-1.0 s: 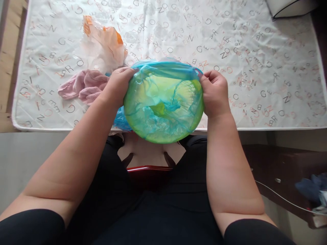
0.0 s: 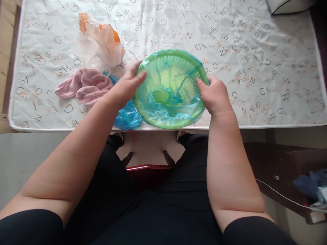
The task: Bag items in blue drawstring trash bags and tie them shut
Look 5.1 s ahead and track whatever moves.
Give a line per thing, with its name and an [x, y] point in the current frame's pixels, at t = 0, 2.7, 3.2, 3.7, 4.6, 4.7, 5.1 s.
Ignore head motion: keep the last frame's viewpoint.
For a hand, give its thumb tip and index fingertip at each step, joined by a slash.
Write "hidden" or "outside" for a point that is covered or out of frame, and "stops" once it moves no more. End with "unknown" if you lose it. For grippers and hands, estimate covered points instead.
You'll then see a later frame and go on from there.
green plastic mesh basket: [171, 90] [183, 100] [176, 95] [188, 79] [181, 79] stops
blue trash bag with red drawstring: [171, 91] [178, 105] [176, 96] [187, 81] [181, 81] stops
left hand: [144, 71]/[146, 64] [155, 101]/[155, 79] [151, 75]/[148, 72] [127, 88]/[125, 83] [142, 96]/[140, 86] [141, 94]/[141, 86] [141, 94]/[142, 87]

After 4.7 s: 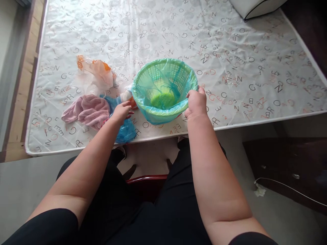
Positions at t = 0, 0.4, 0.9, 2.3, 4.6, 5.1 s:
green plastic mesh basket: [165, 91] [165, 91] [164, 91] [157, 91] [147, 92] [143, 95]
blue trash bag with red drawstring: [165, 93] [165, 93] [163, 93] [157, 93] [146, 92] [142, 91]
orange and white plastic-wrapped bundle: [129, 99] [129, 99] [107, 68] [144, 107] stops
left hand: [133, 109]/[133, 102] [133, 109]/[134, 103] [114, 93]/[108, 76] [163, 130]/[163, 124] [116, 96]/[110, 83] [110, 93]/[102, 78]
right hand: [188, 85]/[186, 83] [188, 89]/[188, 83] [188, 89]/[188, 84] [175, 97]/[178, 101] [176, 84]/[179, 88] [187, 74]/[177, 64]

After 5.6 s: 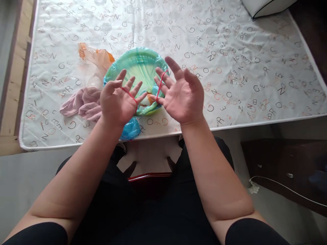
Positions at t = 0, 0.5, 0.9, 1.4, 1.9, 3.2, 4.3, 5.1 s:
green plastic mesh basket: [137, 80] [127, 88] [125, 99] [127, 95] [133, 85] [132, 90] [152, 82] [137, 70]
blue trash bag with red drawstring: [137, 78] [127, 85] [125, 95] [127, 93] [131, 83] hidden [128, 83] [130, 75]
orange and white plastic-wrapped bundle: [148, 99] [146, 101] [145, 102] [144, 104] [138, 99] hidden hidden hidden
left hand: [125, 82]/[126, 71] [144, 82]/[150, 96] [149, 90]/[147, 98] [146, 82]/[138, 92] [127, 86]/[109, 91] unknown
right hand: [183, 65]/[162, 56] [138, 100]/[139, 107] [139, 114]/[141, 119] [152, 93]/[159, 100] [165, 88]/[168, 95] [143, 114]/[151, 88] [155, 103]/[169, 81] [144, 96]/[128, 81]

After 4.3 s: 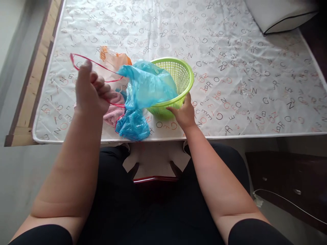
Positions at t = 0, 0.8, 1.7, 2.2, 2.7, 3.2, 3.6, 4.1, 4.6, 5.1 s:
green plastic mesh basket: [169, 87] [167, 75] stops
blue trash bag with red drawstring: [147, 86] [153, 80] [164, 86] [158, 85] [162, 82] [161, 84] [168, 84] [161, 90] [152, 87] [161, 95]
left hand: [86, 61]/[87, 82] [171, 104]/[165, 97] [118, 84]/[113, 82] [123, 65]/[122, 78] [90, 53]/[101, 76] [83, 57]/[99, 66] [96, 59]/[106, 66] [169, 88]/[165, 87] [169, 88]/[161, 99] [123, 50]/[131, 72]
right hand: [167, 106]/[183, 87] [163, 100]/[150, 85] [214, 79]/[221, 70] [182, 95]/[175, 87] [198, 76]/[192, 75] [214, 66]/[206, 64] [252, 44]/[218, 56] [180, 72]/[174, 73] [169, 88]/[163, 73] [168, 93]/[164, 96]

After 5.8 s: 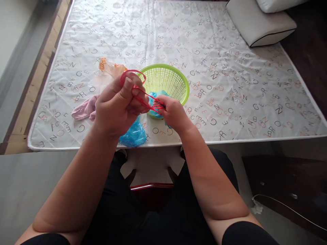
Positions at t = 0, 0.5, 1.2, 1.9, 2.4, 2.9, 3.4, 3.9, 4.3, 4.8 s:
blue trash bag with red drawstring: [157, 103] [159, 107] [165, 113] [164, 110] [157, 104] [167, 113] [166, 114] [162, 111] [160, 110] [164, 114]
left hand: [134, 71]/[135, 92] [142, 82]/[145, 92] [157, 92]/[154, 110] [162, 100]/[166, 105] [173, 114]/[167, 118] [174, 108]/[166, 111] [161, 96]/[156, 99] [162, 97]/[155, 100] [169, 105]/[161, 106] [158, 101]/[155, 100]
right hand: [154, 105]/[152, 109] [147, 106]/[146, 98] [156, 99]/[160, 105] [202, 64]/[179, 81] [161, 94]/[146, 92] [165, 95]/[159, 97] [159, 101]/[160, 98] [157, 105]/[157, 106] [156, 110]/[156, 104] [159, 107]/[157, 101]

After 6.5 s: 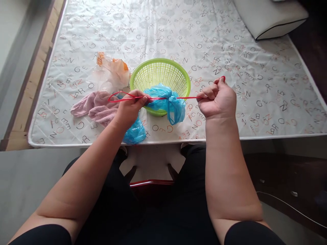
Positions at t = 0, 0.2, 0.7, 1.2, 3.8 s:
green plastic mesh basket: [160, 84] [160, 84] [160, 84] [160, 84] [176, 92]
left hand: [148, 96]/[144, 99] [146, 88]/[144, 95] [131, 80]/[134, 92] [136, 92]/[139, 100] unknown
right hand: [224, 65]/[218, 82] [208, 65]/[203, 81] [167, 88]/[174, 92] [182, 78]/[181, 83] [196, 104]/[197, 91]

